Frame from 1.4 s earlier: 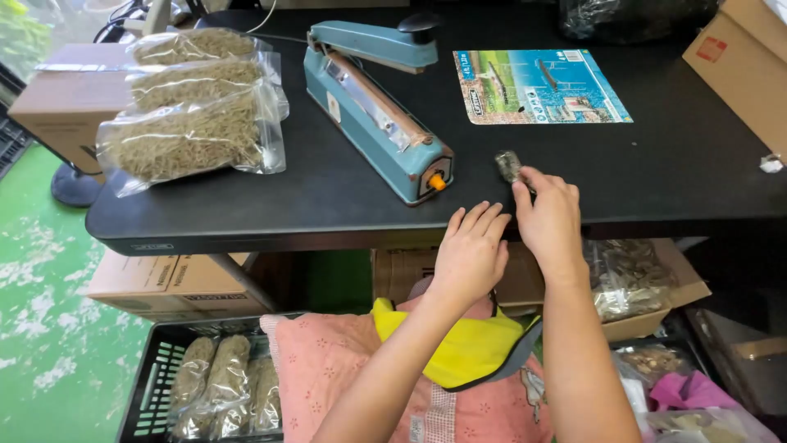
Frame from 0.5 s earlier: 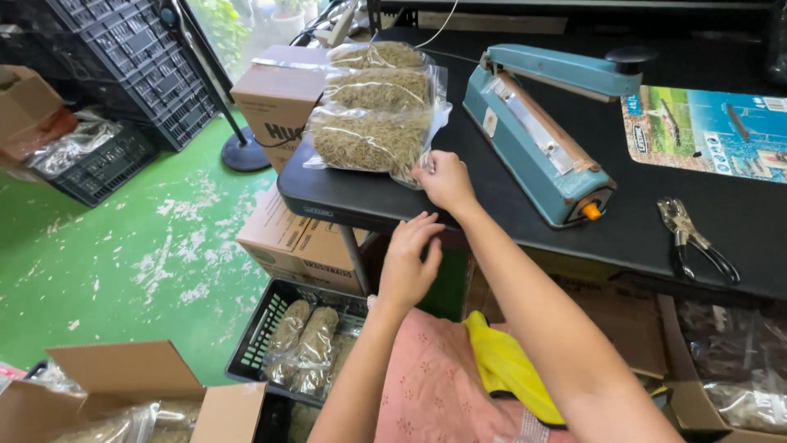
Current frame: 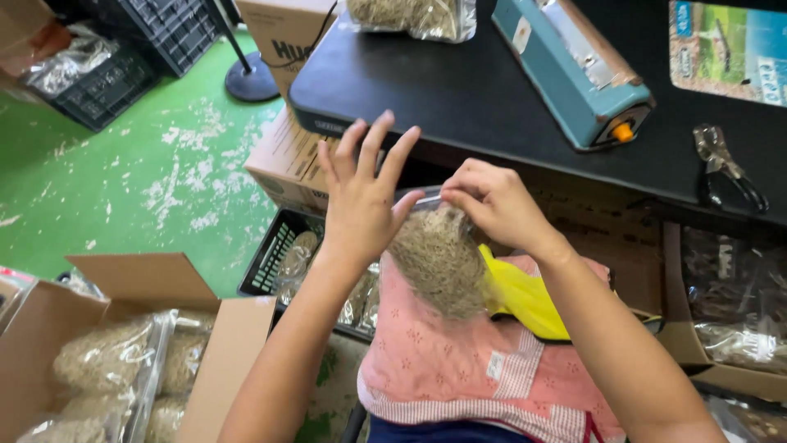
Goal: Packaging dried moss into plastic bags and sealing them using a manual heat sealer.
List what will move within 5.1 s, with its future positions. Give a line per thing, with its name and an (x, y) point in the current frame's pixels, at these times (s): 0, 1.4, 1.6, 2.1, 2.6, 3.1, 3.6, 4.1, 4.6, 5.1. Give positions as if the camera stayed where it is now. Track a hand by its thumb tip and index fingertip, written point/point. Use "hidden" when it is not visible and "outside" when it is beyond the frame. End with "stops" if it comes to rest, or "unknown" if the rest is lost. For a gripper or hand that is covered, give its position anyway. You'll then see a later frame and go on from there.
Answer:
clear bag of dried moss: (438, 258) (424, 279) (475, 262) (561, 262) (434, 281) (391, 281) (390, 284) (396, 281) (401, 268) (391, 262)
yellow and grey cloth: (529, 299) (529, 299) (529, 299) (564, 315) (486, 249) (445, 275) (446, 274) (447, 272) (454, 273) (454, 279)
left hand: (414, 194)/(414, 129) (407, 205)/(403, 210) (457, 216)/(451, 223) (514, 227)/(508, 233) (440, 217)/(431, 221) (390, 201)/(400, 210) (400, 236)/(401, 219) (403, 236)/(403, 221) (395, 231)/(396, 218) (384, 217)/(385, 212)
right hand: (444, 193)/(442, 196) (440, 276)/(463, 264) (511, 266)/(515, 256) (648, 329)/(636, 320) (451, 284)/(439, 263) (415, 234)/(408, 227) (415, 229)/(405, 207) (418, 229)/(420, 209) (438, 232)/(432, 208) (436, 242)/(400, 203)

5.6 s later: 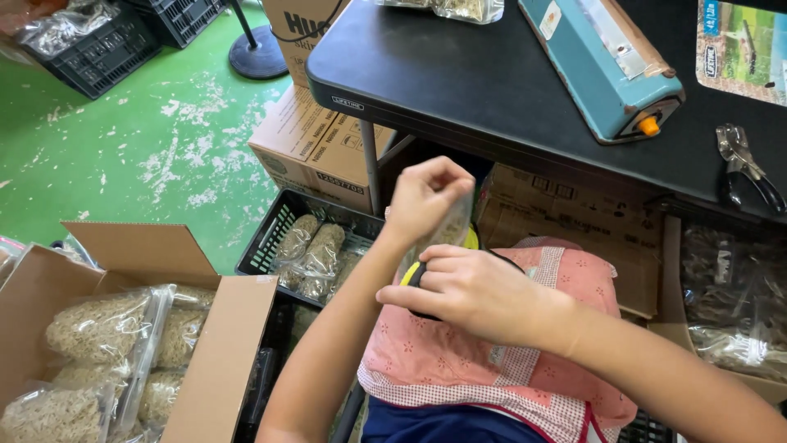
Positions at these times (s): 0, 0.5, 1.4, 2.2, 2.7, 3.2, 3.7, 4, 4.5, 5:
clear bag of dried moss: (448, 231) (415, 254) (413, 250) (427, 244) (445, 241) (449, 241) (408, 283) (424, 275) (402, 297) (413, 267)
yellow and grey cloth: (430, 277) (466, 252) (467, 259) (486, 271) (545, 284) (549, 291) stops
left hand: (473, 182)/(474, 175) (421, 200)/(434, 191) (429, 213)/(427, 203) (387, 213)/(387, 208) (411, 212)/(410, 213) (413, 211)/(413, 206) (481, 313)/(483, 310) (452, 301)/(454, 282) (424, 337)/(429, 297) (468, 264)/(470, 231)
right hand: (417, 293)/(393, 294) (437, 205)/(434, 172) (443, 216)/(419, 179) (489, 213)/(471, 208) (631, 274)/(589, 223) (552, 180)/(546, 154) (451, 277)/(452, 226) (463, 275)/(445, 223) (386, 270)/(386, 250) (361, 296)/(373, 286)

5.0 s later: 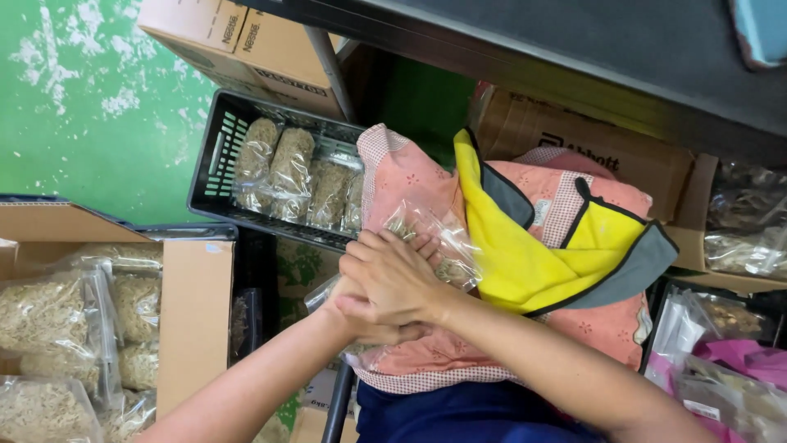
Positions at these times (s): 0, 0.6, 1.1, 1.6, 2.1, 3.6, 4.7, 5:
clear bag of dried moss: (400, 268) (389, 268) (404, 263) (406, 259) (407, 258) (452, 261) outside outside
blue heat sealer with lever arm: (762, 27) (762, 27) (762, 27) (762, 27) (762, 27) (762, 27) outside outside
left hand: (480, 294)/(481, 229) (428, 274)/(430, 234) (438, 312)/(440, 246) (442, 308)/(441, 241) (441, 305)/(443, 236) (333, 220)/(369, 217) outside outside
right hand: (334, 298)/(349, 273) (350, 289)/(352, 269) (475, 262)/(469, 250) (470, 250)/(461, 237) (444, 228)/(451, 225) (524, 199)/(517, 213) outside outside

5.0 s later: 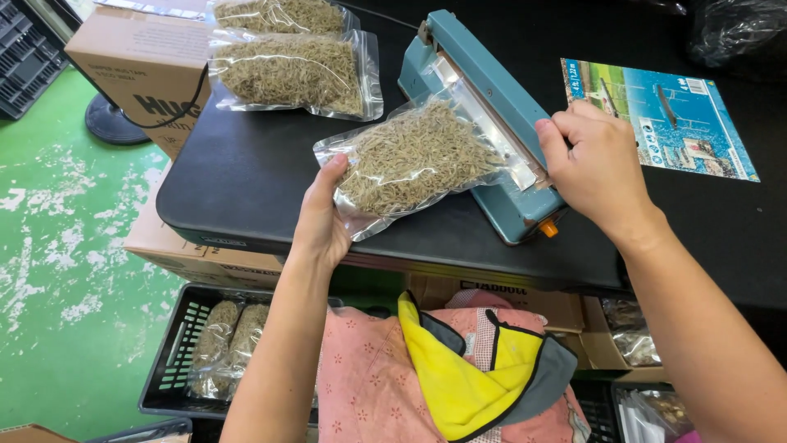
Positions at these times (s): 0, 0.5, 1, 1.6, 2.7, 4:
clear bag of dried moss: (416, 160) (417, 159) (415, 159) (413, 161) (410, 163) (702, 231)
blue heat sealer with lever arm: (486, 121) (486, 120) (485, 120) (482, 121) (486, 126) (496, 166)
left hand: (345, 156)/(356, 156) (346, 156)/(357, 155) (344, 156)/(356, 155) (343, 157)/(354, 160) (341, 159)/(355, 159) (600, 291)/(608, 276)
right hand: (542, 121)/(558, 155) (543, 122)/(561, 157) (541, 122)/(559, 155) (544, 126)/(549, 161) (549, 121)/(560, 161) (709, 303)/(660, 309)

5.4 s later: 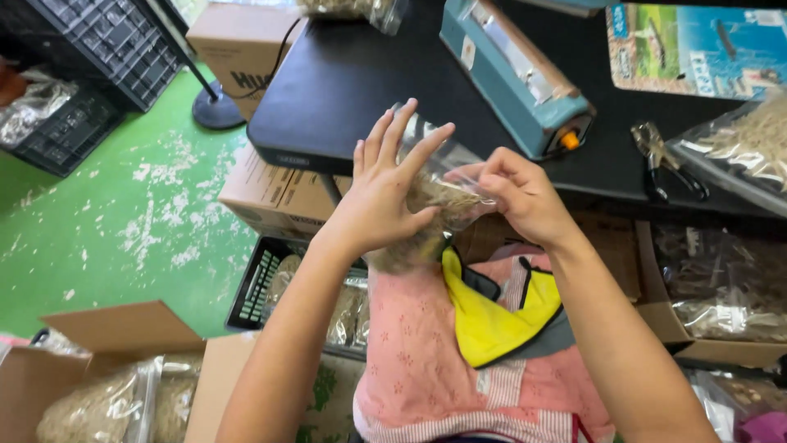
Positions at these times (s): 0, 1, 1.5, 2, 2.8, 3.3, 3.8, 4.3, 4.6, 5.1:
clear bag of dried moss: (428, 209) (381, 302) (382, 291) (479, 264) (393, 296) (391, 297) (390, 287) (378, 277) (380, 277) (393, 296)
yellow and grey cloth: (507, 314) (507, 314) (507, 314) (507, 314) (453, 277) (430, 295) (438, 300) (444, 302) (418, 352) (435, 298)
left hand: (435, 216)/(451, 127) (379, 263)/(382, 264) (361, 223)/(363, 231) (457, 224)/(454, 233) (386, 220)/(380, 229) (370, 265)/(379, 247) (374, 255)/(374, 241) (345, 231)/(345, 224) (392, 207)/(390, 201) (397, 224)/(408, 220)
right hand: (479, 176)/(484, 189) (384, 273)/(399, 265) (403, 298)/(420, 286) (599, 270)/(577, 249) (398, 288)/(394, 267) (384, 251)/(386, 227) (398, 254)/(380, 231) (410, 261)/(400, 237) (383, 336)/(391, 334) (400, 244)/(407, 245)

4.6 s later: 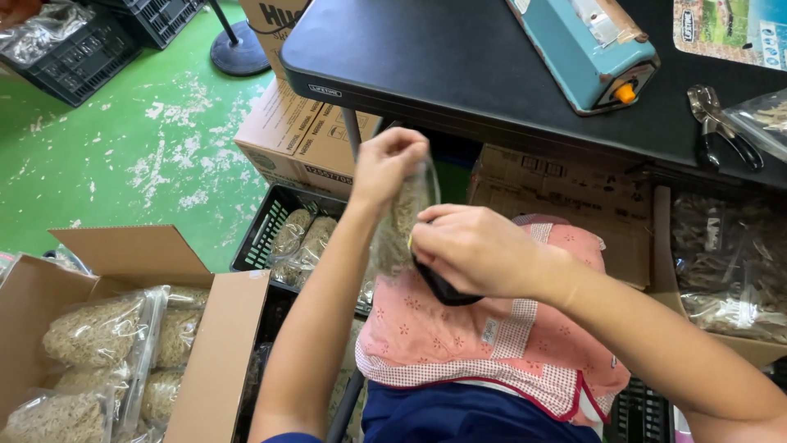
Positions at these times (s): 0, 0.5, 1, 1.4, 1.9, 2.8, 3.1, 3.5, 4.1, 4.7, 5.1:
clear bag of dried moss: (406, 215) (418, 233) (413, 230) (413, 226) (412, 215) (423, 225) (424, 218) (428, 224) (426, 226) (421, 222) (412, 235)
yellow and grey cloth: (445, 281) (466, 234) (460, 231) (460, 234) (468, 239) (492, 237) (580, 266) (551, 263) stops
left hand: (427, 144)/(426, 138) (431, 161)/(442, 158) (425, 185)/(424, 176) (416, 178)/(413, 175) (392, 176)/(386, 173) (388, 188)/(386, 188) (380, 188)/(377, 189) (389, 190)/(385, 188) (386, 196)/(381, 193) (430, 202)/(422, 190) (424, 194)/(418, 191)
right hand: (414, 258)/(421, 259) (435, 176)/(442, 178) (426, 180)/(438, 158) (431, 184)/(440, 163) (444, 200)/(434, 171) (524, 203)/(515, 170) (712, 270)/(693, 225) (487, 218)/(478, 174) (485, 186)/(485, 186) (427, 208)/(431, 188) (426, 197)/(427, 193)

